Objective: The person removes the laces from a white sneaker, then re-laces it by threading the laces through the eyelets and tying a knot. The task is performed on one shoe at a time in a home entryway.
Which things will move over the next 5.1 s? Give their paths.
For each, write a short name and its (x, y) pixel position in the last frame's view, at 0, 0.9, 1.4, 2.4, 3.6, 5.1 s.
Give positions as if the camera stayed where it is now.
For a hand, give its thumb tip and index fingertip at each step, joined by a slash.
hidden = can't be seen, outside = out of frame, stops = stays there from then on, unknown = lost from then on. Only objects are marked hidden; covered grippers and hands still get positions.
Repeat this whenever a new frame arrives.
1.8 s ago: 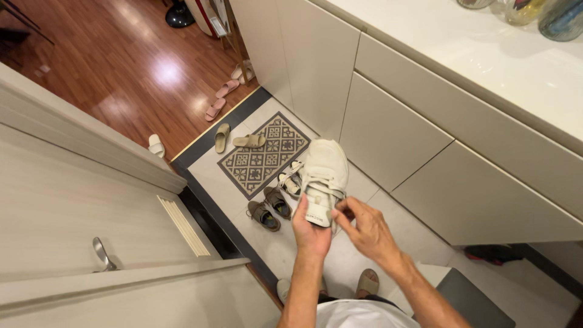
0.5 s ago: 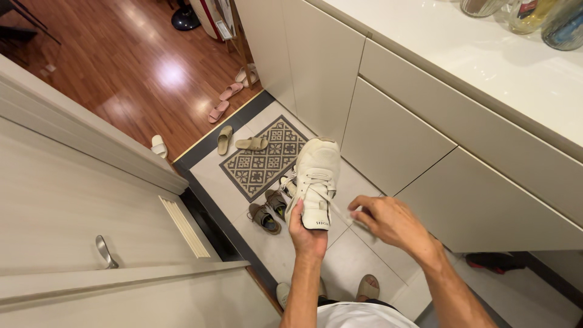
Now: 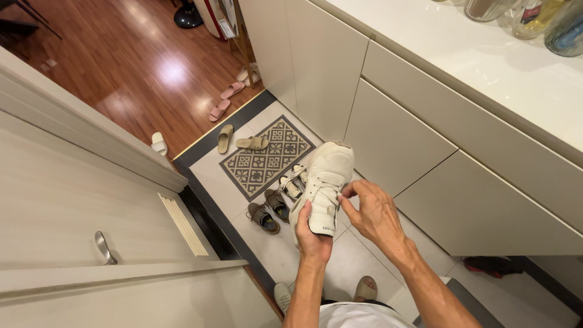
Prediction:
white sneaker: (324, 187) (321, 194) (316, 197) (324, 208) (318, 200) (316, 205)
white shoelace: (328, 189) (331, 191) (334, 193) (346, 201) (340, 200) (333, 197)
left hand: (306, 202)/(318, 189) (308, 206)/(318, 193) (314, 206)/(324, 192) (327, 215)/(338, 206) (319, 209)/(329, 198) (321, 211)/(327, 199)
right hand: (341, 199)/(348, 196) (340, 198)/(345, 193) (337, 197)/(338, 191) (354, 207)/(359, 203) (341, 194)/(347, 200) (332, 195)/(344, 198)

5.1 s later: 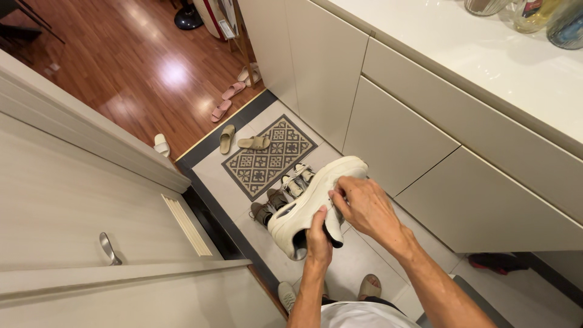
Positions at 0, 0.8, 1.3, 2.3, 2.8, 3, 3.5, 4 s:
white shoelace: (333, 194) (330, 195) (327, 193) (327, 192) (346, 195) (334, 195) (337, 191) (349, 197)
right hand: (332, 193)/(344, 195) (329, 199)/(333, 185) (328, 193)/(337, 192) (329, 194)/(334, 192) (360, 165)/(357, 165) (334, 193)/(337, 176) (335, 189)/(340, 186) (362, 163)/(361, 163)

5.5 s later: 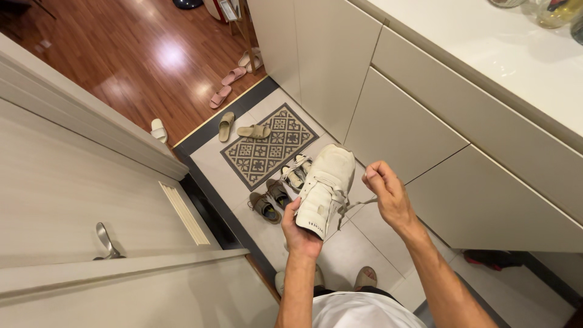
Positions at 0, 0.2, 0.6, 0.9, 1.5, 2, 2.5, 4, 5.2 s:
white sneaker: (325, 190) (322, 187) (315, 177) (309, 170) (198, 148) (177, 155) (202, 162) (228, 161) (262, 173)
white shoelace: (344, 200) (340, 198) (333, 189) (327, 185) (266, 171) (263, 178) (269, 186) (295, 177) (300, 197)
left hand: (296, 199)/(311, 188) (293, 198)/(307, 187) (286, 190)/(301, 176) (276, 184)/(293, 171) (164, 178)/(181, 155) (146, 187)/(159, 163) (170, 186)/(183, 165) (194, 187)/(206, 163) (231, 199)/(247, 179)
right hand: (371, 171)/(369, 180) (362, 181)/(364, 187) (342, 199)/(346, 191) (341, 202)/(339, 202) (381, 211)/(375, 212) (396, 205)/(398, 200) (372, 205)/(368, 202) (464, 224)/(461, 232) (368, 217)/(362, 216)

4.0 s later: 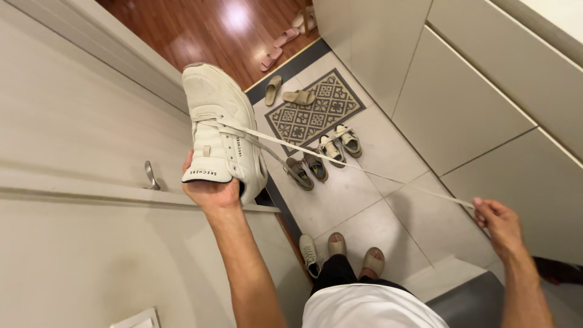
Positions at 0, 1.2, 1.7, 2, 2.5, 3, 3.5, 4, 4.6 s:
white sneaker: (221, 129) (256, 141) (276, 148) (287, 153) (288, 165) (297, 166) (300, 161) (296, 159) (292, 156)
white shoelace: (301, 150) (292, 165) (298, 162) (296, 161) (299, 159) (319, 163) (317, 159) (317, 156) (321, 153)
left hand: (189, 153)/(200, 131) (225, 166)/(240, 147) (242, 167)/(259, 151) (256, 177)/(273, 158) (274, 179)/(293, 164) (289, 179)/(302, 165) (285, 174)/(298, 161) (274, 170)/(289, 157) (266, 168)/(284, 154)
right hand: (475, 199)/(472, 207) (359, 185)/(353, 184) (330, 195)/(329, 187) (306, 171)/(312, 161) (308, 167)/(306, 157) (327, 170)/(326, 169) (322, 167)/(329, 169) (326, 166)/(328, 145) (355, 147)/(358, 149)

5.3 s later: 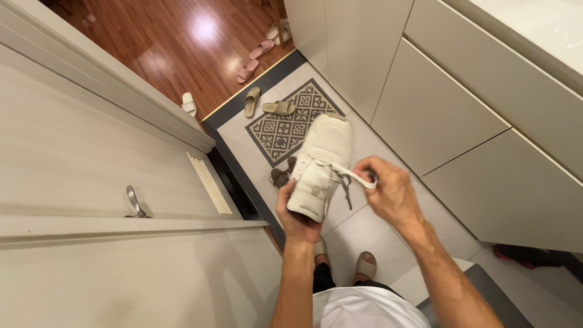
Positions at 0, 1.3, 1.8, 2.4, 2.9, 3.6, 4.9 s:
white sneaker: (321, 166) (300, 165) (314, 165) (324, 169) (314, 166) (331, 165) (345, 167)
white shoelace: (344, 173) (345, 165) (332, 173) (338, 176) (339, 174) (344, 165) (357, 172)
left hand: (290, 180)/(308, 165) (270, 184)/(285, 168) (283, 182)/(301, 166) (293, 184)/(312, 170) (283, 182)/(301, 166) (304, 185)/(323, 169) (339, 195)/(337, 176)
right hand: (360, 171)/(361, 168) (407, 153)/(409, 154) (346, 186)/(351, 169) (344, 186)/(351, 178) (359, 180)/(365, 171) (357, 169)/(358, 170) (359, 181)/(368, 179)

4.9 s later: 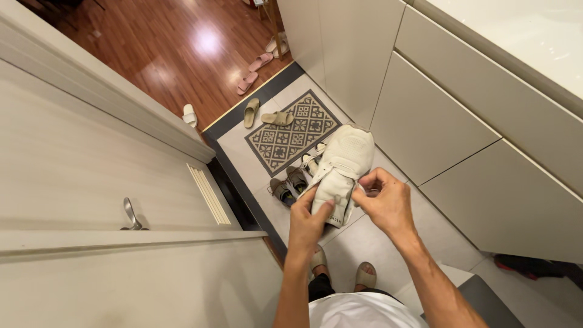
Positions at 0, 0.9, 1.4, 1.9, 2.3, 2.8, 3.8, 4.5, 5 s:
white sneaker: (339, 173) (335, 182) (343, 183) (329, 184) (325, 184) (226, 188) (274, 194) (332, 194) (345, 190)
white shoelace: (351, 179) (345, 186) (346, 187) (347, 193) (337, 192) (314, 182) (332, 199) (345, 195) (355, 199)
left hand: (333, 201)/(331, 182) (342, 206)/(342, 189) (347, 200)/(345, 193) (324, 193)/(326, 189) (316, 189)/(316, 185) (209, 186)/(207, 184) (266, 193)/(266, 192) (325, 199)/(323, 183) (353, 207)/(353, 199)
right hand: (353, 188)/(361, 185) (348, 195)/(352, 190) (359, 192)/(360, 191) (378, 193)/(383, 173) (347, 216)/(344, 206) (450, 183)/(444, 196) (400, 190)/(401, 186) (362, 200)/(367, 188) (357, 212)/(363, 199)

